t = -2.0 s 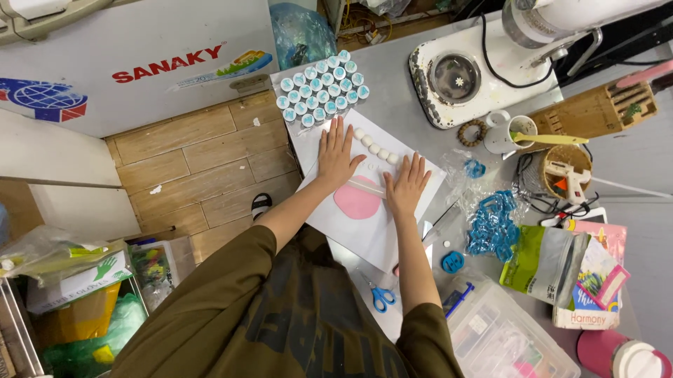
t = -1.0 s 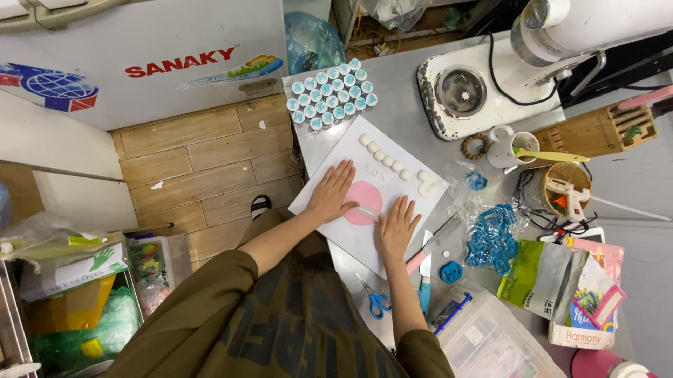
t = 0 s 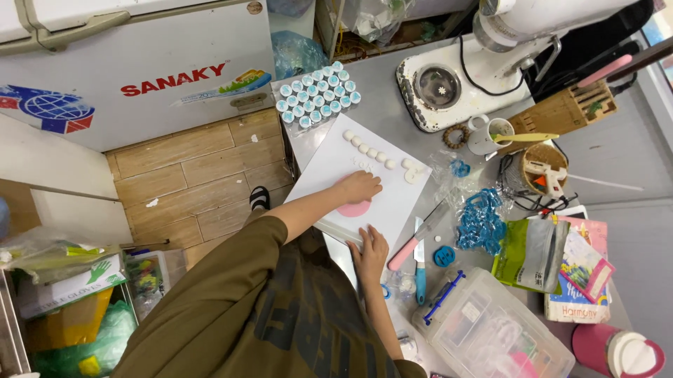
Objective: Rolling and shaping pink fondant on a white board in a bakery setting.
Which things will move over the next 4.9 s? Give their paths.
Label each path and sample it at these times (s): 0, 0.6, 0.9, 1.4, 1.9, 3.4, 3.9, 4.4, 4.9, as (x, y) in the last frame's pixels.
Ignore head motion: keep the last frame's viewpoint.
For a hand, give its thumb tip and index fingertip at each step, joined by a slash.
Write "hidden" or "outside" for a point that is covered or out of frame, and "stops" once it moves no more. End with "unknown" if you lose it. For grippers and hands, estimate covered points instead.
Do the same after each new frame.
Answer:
translucent white rolling pin: (339, 231) (333, 233) (332, 230) (357, 186) (358, 176) (337, 225) (341, 231) (364, 177) (359, 180)
left hand: (369, 200)/(373, 190) (358, 188)/(357, 179) (331, 183)/(324, 169) (347, 170)/(346, 145) (354, 146)/(348, 122) (362, 192)/(365, 184) (356, 188)/(358, 171) (360, 160)/(352, 134) (348, 167)/(353, 141)
right hand: (347, 242)/(362, 230) (349, 246)/(362, 233) (351, 243)/(363, 233) (381, 175)/(387, 163) (380, 151)/(397, 139) (356, 237)/(361, 225) (367, 251)/(371, 237) (375, 184)/(381, 171) (378, 171)/(391, 152)

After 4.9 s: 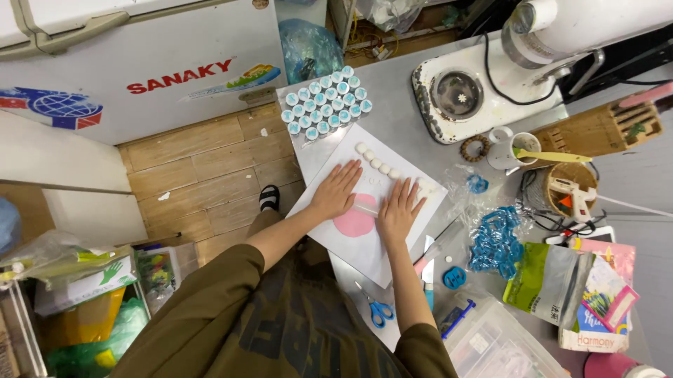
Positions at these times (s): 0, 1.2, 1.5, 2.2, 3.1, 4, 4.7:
pink fondant disc: (354, 216) (357, 226) (368, 227) (358, 217) (358, 217) (358, 217) (359, 224)
translucent white rolling pin: (365, 208) (340, 259) (345, 268) (362, 208) (358, 215) (355, 256) (334, 262)
left hand: (354, 195)/(360, 168) (366, 215)/(367, 212) (367, 221)/(363, 213) (358, 177)/(348, 157) (349, 195)/(345, 167) (341, 250)/(340, 232) (366, 214)/(362, 201)
right hand: (386, 198)/(400, 179) (362, 280)/(366, 260) (370, 293)/(374, 279) (383, 210)/(390, 201) (376, 223)/(390, 205) (365, 278)/(376, 263) (354, 277)/(356, 260)

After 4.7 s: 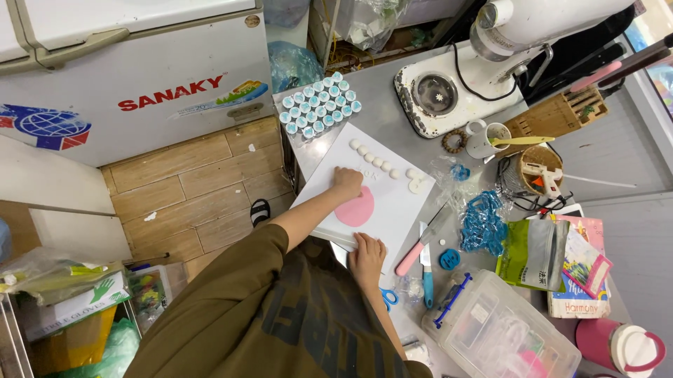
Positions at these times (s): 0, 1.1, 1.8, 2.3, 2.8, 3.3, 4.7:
translucent white rolling pin: (335, 237) (368, 187) (360, 202) (353, 211) (346, 239) (344, 238) (371, 182)
left hand: (360, 197)/(355, 185) (365, 162)/(360, 131) (355, 195)/(349, 161) (343, 230)/(340, 191) (355, 211)/(363, 188) (366, 206)/(366, 193) (372, 162)/(376, 131)
right hand: (356, 250)/(357, 233) (384, 170)/(402, 155) (373, 198)/(391, 182) (357, 227)/(379, 207) (354, 258)/(363, 239) (352, 255)/(360, 243) (388, 160)/(408, 147)

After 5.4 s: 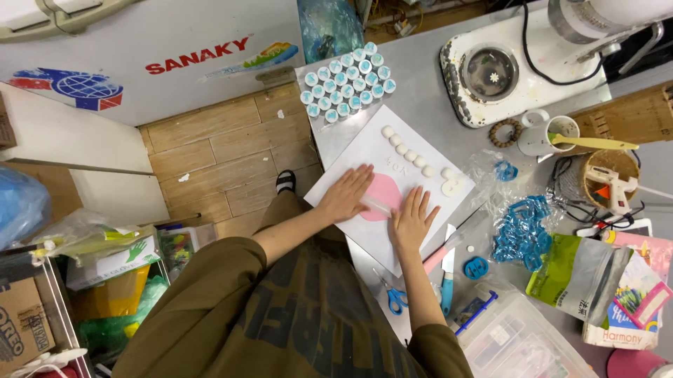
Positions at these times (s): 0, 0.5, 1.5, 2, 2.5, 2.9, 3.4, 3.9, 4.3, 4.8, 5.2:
pink fondant disc: (379, 196) (379, 196) (376, 211) (376, 208) (376, 208) (376, 208) (376, 208) (376, 208) (369, 216) (374, 217) (382, 218)
translucent white rolling pin: (377, 206) (364, 246) (349, 251) (361, 248) (394, 199) (388, 201) (373, 214) (354, 238) (385, 263) (452, 265) (446, 255)
left hand: (371, 210)/(371, 172) (359, 238)/(358, 221) (387, 202)/(389, 198) (360, 193)/(354, 184) (391, 176)/(406, 142) (382, 183)/(392, 156) (360, 216)/(368, 185) (346, 235)/(350, 211) (376, 198)/(378, 187) (382, 203)/(385, 197) (379, 212)/(386, 197)
right hand: (393, 210)/(415, 191) (375, 258)/(390, 240) (366, 260)/(373, 248) (389, 263)/(395, 249) (410, 185)/(428, 173) (403, 194)/(429, 179) (376, 225)/(401, 205) (364, 255)/(378, 237) (389, 291)/(399, 277) (436, 285)/(453, 283) (425, 267)/(447, 262)

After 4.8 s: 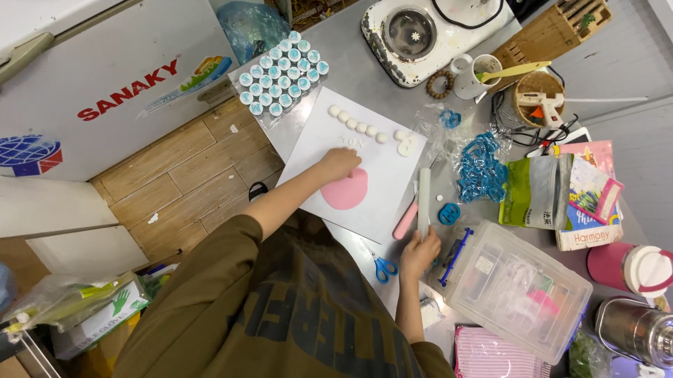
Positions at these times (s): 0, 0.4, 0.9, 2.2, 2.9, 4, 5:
pink fondant disc: (345, 187) (350, 182) (331, 177) stops
translucent white rolling pin: (424, 206) (416, 197) (419, 188) stops
blue plastic fondant cutter: (449, 214) (449, 214) (449, 214) (431, 217) (416, 230) (345, 187) (347, 187)
left hand: (349, 173)/(350, 166) (346, 178)/(349, 164) (327, 168)/(319, 155) (311, 213)/(316, 195) (332, 220)/(334, 212) (343, 182)/(343, 175) (371, 184)/(376, 160)
right hand: (419, 232)/(433, 226) (402, 218)/(421, 208) (401, 213)/(425, 198) (432, 208)/(448, 204) (411, 230)/(426, 222) (355, 186)/(358, 186) (383, 181)/(381, 185)

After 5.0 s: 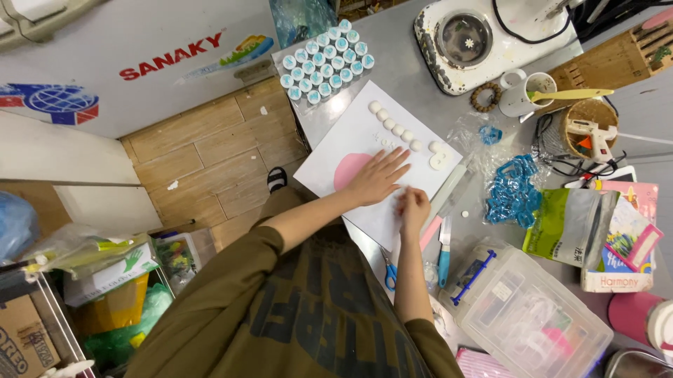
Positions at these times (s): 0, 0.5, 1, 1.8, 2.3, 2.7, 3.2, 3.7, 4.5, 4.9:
left hand: (398, 189)/(407, 165) (366, 204)/(387, 181) (366, 207)/(392, 179) (419, 181)/(430, 151) (414, 179)/(430, 154) (410, 173)/(419, 144) (405, 184)/(419, 160) (411, 187)/(419, 157) (365, 196)/(349, 196) (362, 197)/(352, 191)
right hand: (409, 187)/(406, 191) (404, 197)/(403, 201) (405, 196)/(403, 200) (410, 194)/(406, 197) (409, 195)/(405, 197) (406, 199)/(403, 201) (404, 197)/(401, 197) (409, 197)/(406, 195) (371, 184)/(384, 196) (371, 183)/(385, 193)

